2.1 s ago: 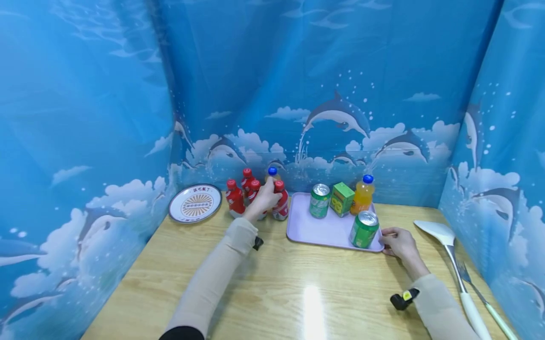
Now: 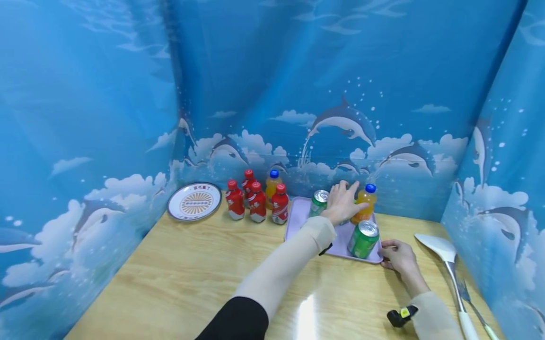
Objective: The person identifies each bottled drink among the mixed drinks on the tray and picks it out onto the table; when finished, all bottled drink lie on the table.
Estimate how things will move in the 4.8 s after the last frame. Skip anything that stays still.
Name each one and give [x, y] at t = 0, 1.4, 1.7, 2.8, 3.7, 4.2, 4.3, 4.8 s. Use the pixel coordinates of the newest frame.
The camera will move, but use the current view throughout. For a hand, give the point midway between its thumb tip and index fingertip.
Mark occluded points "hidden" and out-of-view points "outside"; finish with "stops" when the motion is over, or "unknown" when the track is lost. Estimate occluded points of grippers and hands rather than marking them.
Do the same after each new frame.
orange soda bottle with blue cap: [365, 204] [373, 204] [374, 201] [370, 188] [346, 189] [316, 198] [309, 202] [275, 212]
left hand: [365, 192] [376, 196] [379, 193] [373, 174] [346, 174] [316, 185] [309, 188] [275, 201]

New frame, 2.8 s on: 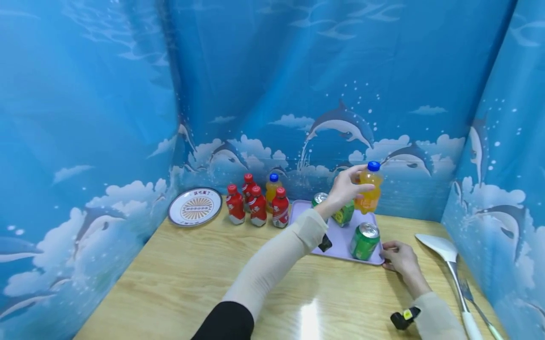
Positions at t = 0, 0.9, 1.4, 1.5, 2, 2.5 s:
orange soda bottle with blue cap: [369, 189] [345, 191] [316, 201] [309, 205] [275, 216] [256, 221]
left hand: [372, 175] [345, 176] [315, 187] [308, 191] [275, 204] [257, 211]

